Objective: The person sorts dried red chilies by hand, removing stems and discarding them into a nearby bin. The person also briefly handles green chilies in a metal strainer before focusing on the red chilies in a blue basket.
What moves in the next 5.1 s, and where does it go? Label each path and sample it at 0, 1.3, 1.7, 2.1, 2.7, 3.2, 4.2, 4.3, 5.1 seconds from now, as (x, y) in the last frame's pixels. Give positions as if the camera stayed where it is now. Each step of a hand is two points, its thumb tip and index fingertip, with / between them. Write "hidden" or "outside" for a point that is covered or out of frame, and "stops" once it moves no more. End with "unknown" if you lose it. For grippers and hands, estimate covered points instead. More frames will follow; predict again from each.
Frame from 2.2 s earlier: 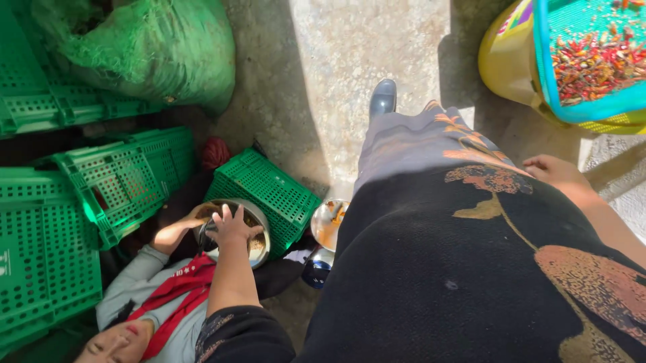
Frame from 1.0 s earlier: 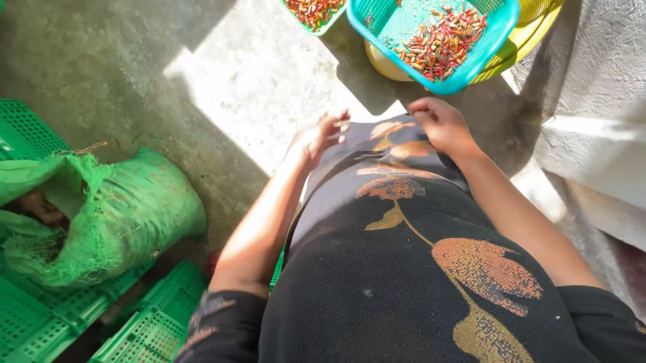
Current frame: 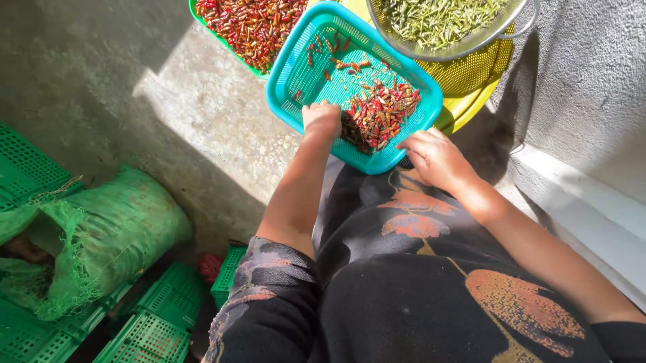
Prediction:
left hand: (336, 115)/(335, 114) (362, 125)/(360, 122) (358, 123)/(356, 121) (311, 116)/(316, 116) (300, 74)/(294, 74) (297, 105)/(303, 107) (357, 122)/(352, 119) (356, 121)/(352, 118) (361, 126)/(359, 122)
right hand: (405, 153)/(401, 149) (372, 111)/(372, 110) (374, 109)/(374, 109) (388, 103)/(388, 105) (334, 124)/(339, 130) (378, 125)/(374, 122) (370, 127)/(371, 126) (370, 128)/(368, 127) (364, 131)/(361, 133)

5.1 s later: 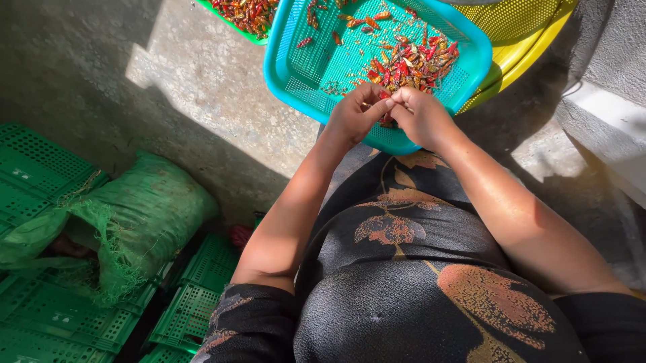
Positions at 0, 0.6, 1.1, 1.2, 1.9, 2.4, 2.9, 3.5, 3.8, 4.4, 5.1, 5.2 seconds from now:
left hand: (389, 101)/(386, 95) (365, 92)/(363, 93) (347, 73)/(349, 70) (359, 75)/(355, 59) (380, 90)/(380, 94) (383, 95)/(382, 91) (383, 94)/(382, 95) (366, 91)/(362, 83) (378, 98)/(376, 92) (384, 97)/(396, 91) (394, 88)/(388, 92) (390, 85)/(385, 90)
right hand: (393, 107)/(390, 108) (397, 109)/(392, 108) (425, 88)/(422, 89) (423, 87)/(420, 87) (386, 82)/(380, 79) (386, 104)/(383, 107) (388, 104)/(384, 99) (418, 93)/(419, 97) (404, 89)/(409, 98) (400, 91)/(398, 91) (403, 96)/(402, 101) (402, 96)/(401, 101)

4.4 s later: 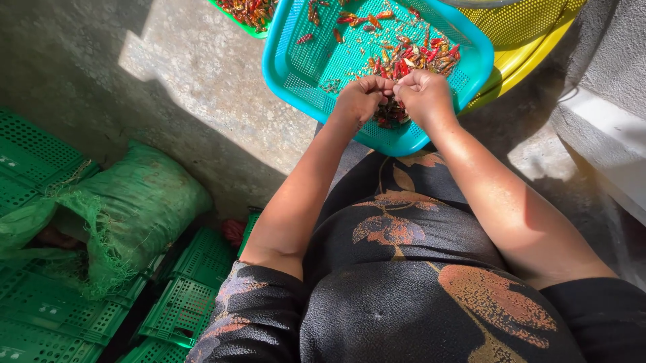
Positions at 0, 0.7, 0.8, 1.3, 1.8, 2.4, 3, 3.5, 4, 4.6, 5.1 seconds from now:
left hand: (382, 92)/(395, 86) (393, 82)/(387, 86) (389, 79)/(384, 84) (392, 81)/(388, 84) (388, 83)/(384, 85) (339, 54)/(335, 56) (329, 68)/(326, 68) (314, 55)/(314, 52) (336, 54)/(335, 56) (357, 88)/(354, 82) (373, 87)/(371, 86)
right hand: (399, 86)/(397, 86) (402, 91)/(401, 96) (401, 91)/(400, 96) (396, 96)/(397, 103) (394, 93)/(394, 98) (406, 90)/(407, 92) (404, 62)/(405, 66) (348, 96)/(343, 75) (423, 89)/(412, 84) (409, 92)/(433, 73) (426, 88)/(429, 92)

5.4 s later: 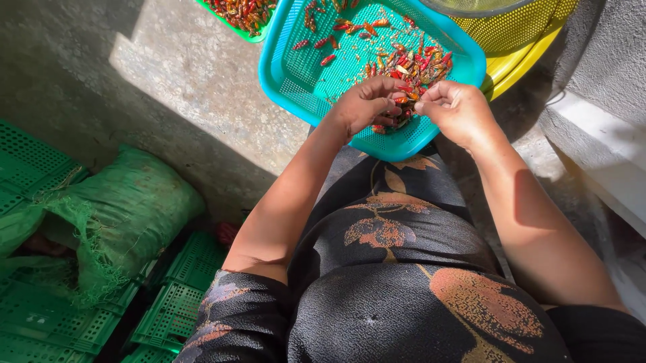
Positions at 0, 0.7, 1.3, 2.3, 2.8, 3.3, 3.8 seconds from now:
left hand: (393, 104)/(405, 86) (395, 99)/(402, 86) (398, 100)/(395, 98) (387, 109)/(386, 109) (353, 63)/(350, 72) (362, 83)/(364, 68) (355, 73)/(372, 55)
right hand: (422, 106)/(423, 104) (421, 98)/(419, 97) (407, 109)/(409, 110) (396, 113)/(396, 116) (421, 94)/(424, 95) (426, 75)/(429, 62) (414, 92)/(412, 76)

